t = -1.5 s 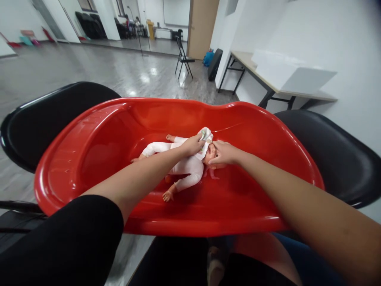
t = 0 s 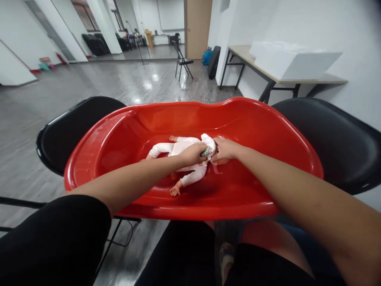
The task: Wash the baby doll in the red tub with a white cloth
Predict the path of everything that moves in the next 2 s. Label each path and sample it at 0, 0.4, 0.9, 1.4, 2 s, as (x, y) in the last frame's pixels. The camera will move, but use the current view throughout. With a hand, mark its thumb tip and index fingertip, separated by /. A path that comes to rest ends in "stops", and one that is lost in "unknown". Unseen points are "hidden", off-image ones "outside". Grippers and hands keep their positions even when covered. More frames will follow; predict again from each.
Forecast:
white patterned cloth: (208, 146) (205, 145) (213, 145) (203, 145) (205, 165)
left hand: (207, 157)/(209, 156) (206, 148)/(205, 144) (215, 149)/(213, 143) (201, 144)/(205, 143) (201, 176)/(204, 176)

